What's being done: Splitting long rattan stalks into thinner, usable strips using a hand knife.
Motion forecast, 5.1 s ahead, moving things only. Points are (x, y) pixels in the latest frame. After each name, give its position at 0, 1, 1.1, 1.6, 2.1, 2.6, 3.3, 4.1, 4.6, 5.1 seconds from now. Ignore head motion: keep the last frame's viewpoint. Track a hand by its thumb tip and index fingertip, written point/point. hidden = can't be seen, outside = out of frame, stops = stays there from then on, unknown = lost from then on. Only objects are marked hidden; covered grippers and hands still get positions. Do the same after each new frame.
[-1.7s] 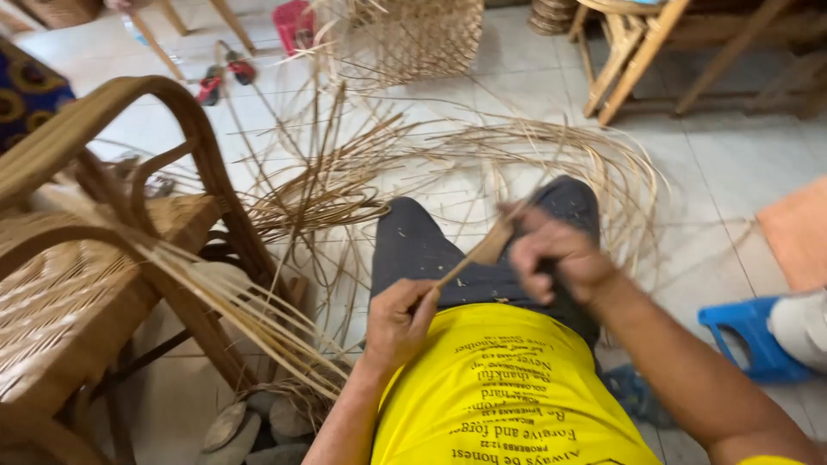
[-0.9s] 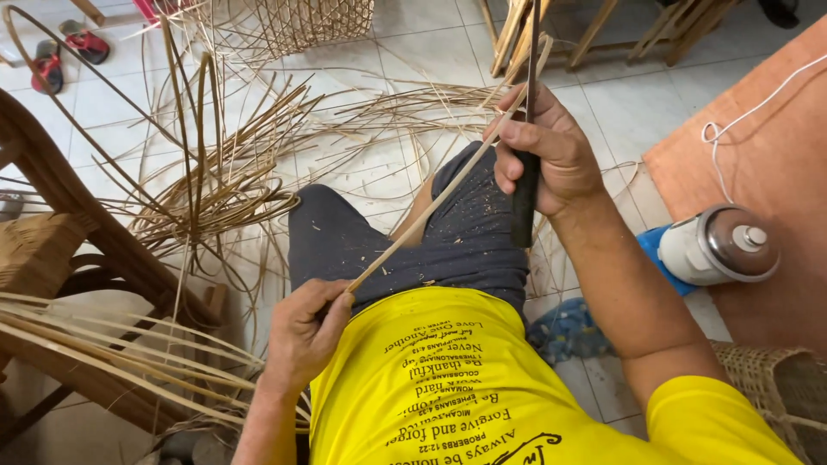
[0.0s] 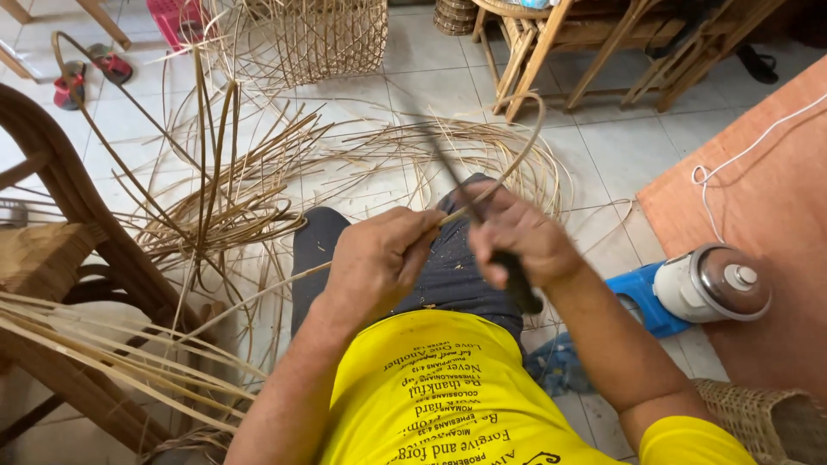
black-handled knife: (463, 194) (550, 196) (517, 201) (437, 253) (424, 256) (420, 248) (451, 229) (414, 274) (454, 260) (461, 250)
long rattan strip: (455, 216) (507, 204) (488, 217) (451, 244) (442, 246) (433, 250) (430, 258) (410, 253) (423, 247) (429, 252)
left hand: (430, 233)/(446, 221) (470, 200)/(490, 203) (453, 217)/(471, 221) (443, 259)/(456, 259) (444, 268)/(451, 270) (430, 264)/(425, 269) (422, 271)/(432, 263) (405, 262)/(412, 265) (407, 269)/(413, 268) (409, 276)/(411, 279)
right hand: (491, 221)/(472, 187) (561, 211)/(540, 171) (536, 224)/(518, 190) (449, 264)/(434, 235) (440, 266)/(424, 236) (435, 261)/(422, 234) (438, 253)/(445, 247) (425, 284)/(411, 244) (459, 245)/(437, 230) (460, 245)/(438, 224)

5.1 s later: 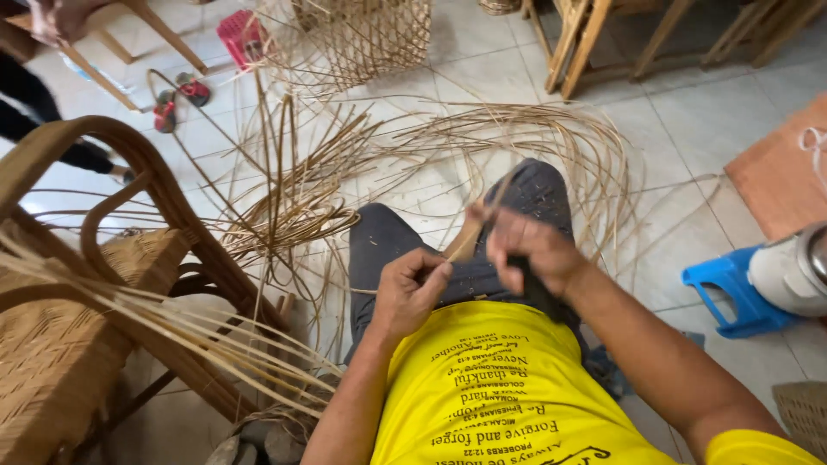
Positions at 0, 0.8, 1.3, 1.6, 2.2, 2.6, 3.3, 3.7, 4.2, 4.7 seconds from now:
black-handled knife: (499, 239) (503, 218) (495, 268) (518, 244) (482, 270) (483, 268) (479, 281) (479, 268) (499, 239) (470, 244)
long rattan strip: (465, 243) (470, 249) (469, 255) (473, 258) (454, 273) (450, 267) (442, 270) (440, 271) (448, 277) (439, 280)
left hand: (447, 268)/(449, 271) (445, 278)/(456, 273) (443, 281)/(452, 274) (442, 291)/(451, 284) (428, 307)/(439, 304) (421, 298)/(433, 290) (420, 300)/(431, 294) (417, 306)/(429, 301) (415, 330)/(422, 325) (406, 341)/(417, 332)
right hand: (497, 234)/(473, 214) (513, 226)/(490, 198) (499, 263)/(473, 243) (520, 235)/(505, 212) (493, 272)/(468, 250) (478, 265)/(453, 247) (479, 274)/(457, 252) (478, 264)/(445, 242) (498, 232)/(472, 227) (483, 250)/(457, 229)

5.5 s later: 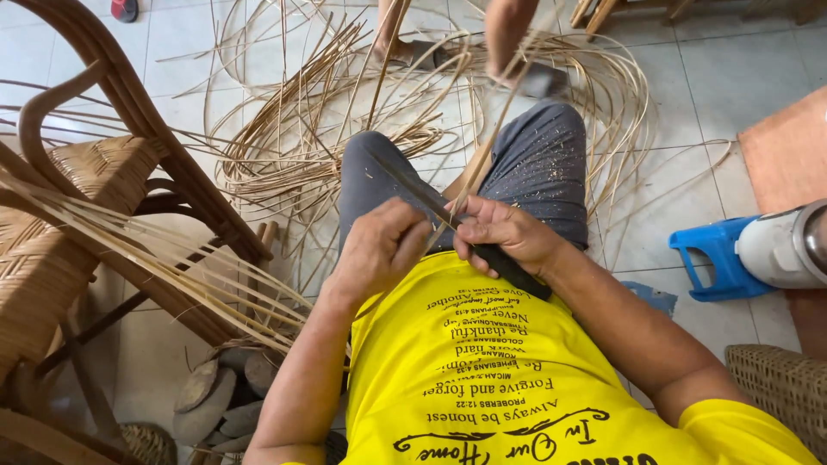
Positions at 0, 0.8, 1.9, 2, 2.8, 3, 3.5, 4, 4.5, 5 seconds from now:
black-handled knife: (452, 222) (457, 239) (453, 218) (471, 223) (601, 115) (658, 95) (526, 153) (464, 156) (502, 72) (639, 43)
long rattan strip: (442, 229) (446, 236) (457, 201) (458, 207) (559, 158) (603, 129) (490, 181) (457, 183) (457, 154) (537, 174)
left hand: (427, 227)/(425, 234) (411, 185)/(418, 193) (442, 220)/(458, 220) (442, 230)/(458, 230) (503, 183)/(538, 159) (542, 152)/(582, 112) (453, 212)/(478, 188) (445, 211)/(464, 199) (446, 214)/(462, 201) (481, 222)/(496, 207)
right hand: (465, 226)/(450, 214) (465, 241)/(455, 238) (459, 241)/(449, 208) (478, 239)/(458, 208) (609, 149)/(578, 130) (652, 128)/(627, 106) (532, 165)/(515, 159) (479, 182)/(464, 165) (520, 182)/(506, 153) (744, 103)/(735, 80)

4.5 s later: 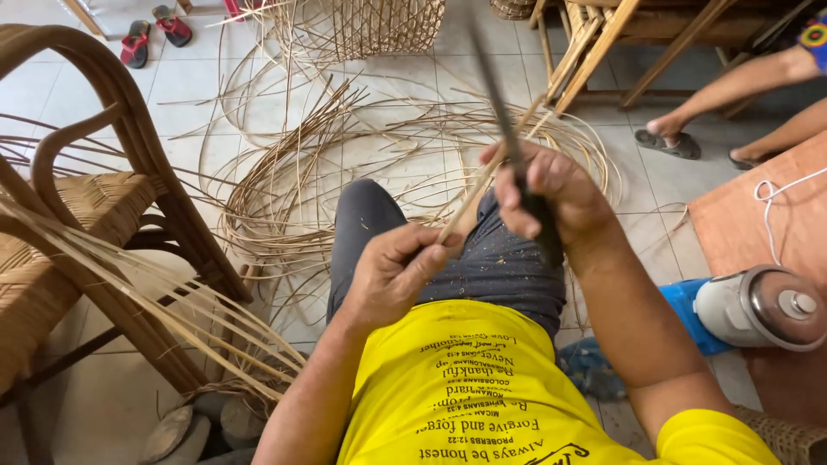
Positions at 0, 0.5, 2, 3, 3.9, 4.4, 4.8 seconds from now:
black-handled knife: (510, 142) (617, 127) (562, 163) (551, 176) (561, 178) stops
long rattan strip: (465, 207) (535, 227) (484, 252) (490, 262) (494, 268) (508, 289) (510, 289)
left hand: (451, 260)/(464, 249) (482, 269)/(494, 255) (448, 273)/(480, 273) (471, 307)/(477, 275) (460, 284)/(494, 268) (482, 323)/(508, 329) (486, 321)/(517, 321)
right hand: (526, 233)/(512, 208) (702, 177)/(694, 159) (539, 183)/(534, 175) (527, 199)/(523, 192) (538, 200)/(532, 192) (542, 227)/(533, 218) (542, 230)/(533, 223)

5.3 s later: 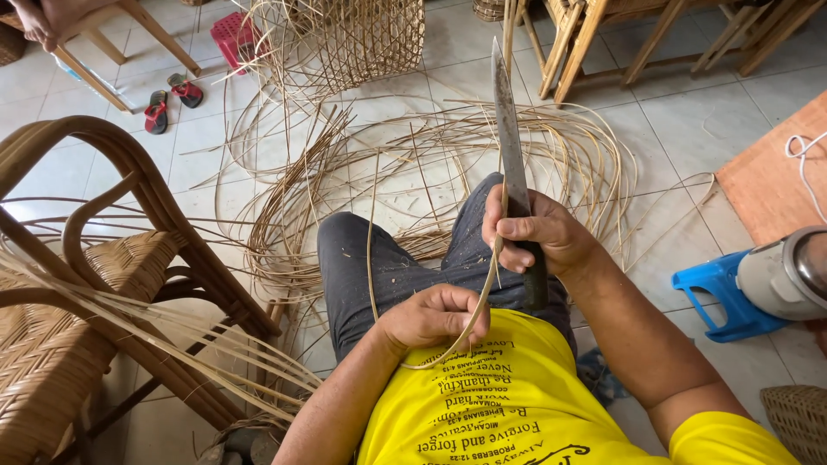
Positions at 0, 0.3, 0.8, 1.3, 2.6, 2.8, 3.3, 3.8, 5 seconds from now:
black-handled knife: (516, 178) (520, 176) (499, 184) (522, 207) (488, 283) (487, 282) (520, 237) (526, 179) (473, 263)
long rattan strip: (488, 284) (488, 277) (468, 278) (507, 305) (463, 272) (465, 270) (473, 258) (465, 242) (475, 245)
left hand: (475, 322)/(486, 330) (467, 279)/(479, 280) (378, 189)/(383, 180) (174, 147)/(183, 138) (440, 308)/(453, 300) (439, 305)/(453, 301) (432, 310)/(448, 305) (405, 295)/(421, 291) (457, 272)/(479, 263)
right hand: (506, 227)/(497, 219) (507, 220)/(498, 212) (486, 226)/(466, 198) (523, 257)/(514, 235) (491, 280)/(460, 255) (489, 282)/(458, 254) (515, 230)/(490, 195) (535, 195)/(505, 167) (490, 277)/(461, 243)

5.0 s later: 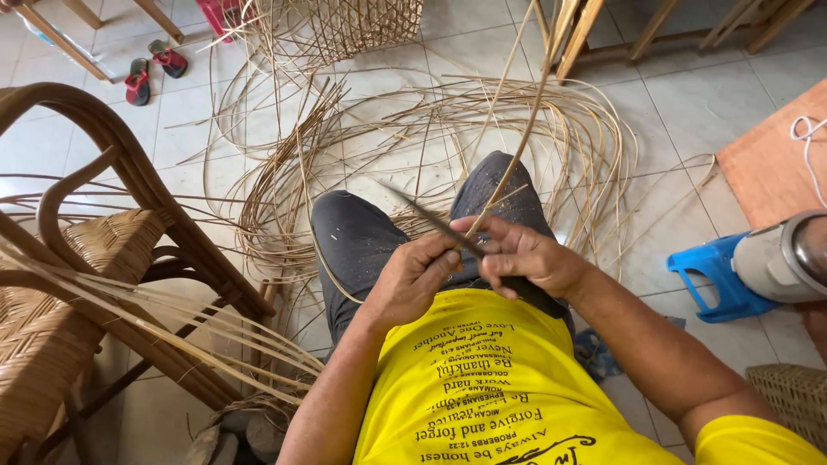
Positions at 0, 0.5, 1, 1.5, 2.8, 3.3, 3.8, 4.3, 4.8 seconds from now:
black-handled knife: (470, 247) (493, 202) (514, 190) (498, 187) hidden hidden (513, 354) (460, 256) (439, 249)
long rattan strip: (473, 229) (473, 220) (476, 218) (472, 221) (402, 228) (417, 223) (411, 217) (425, 222) (440, 222)
left hand: (454, 256)/(477, 248) (450, 258)/(469, 242) (445, 266)/(469, 236) (444, 263)/(465, 231) (387, 267)/(404, 239) (396, 265)/(415, 235) (396, 250)/(411, 226) (409, 251)/(431, 232) (421, 260)/(440, 247)
right hand: (488, 261)/(457, 226) (500, 215)/(476, 180) (495, 219)/(493, 178) (481, 207)/(486, 207) unknown

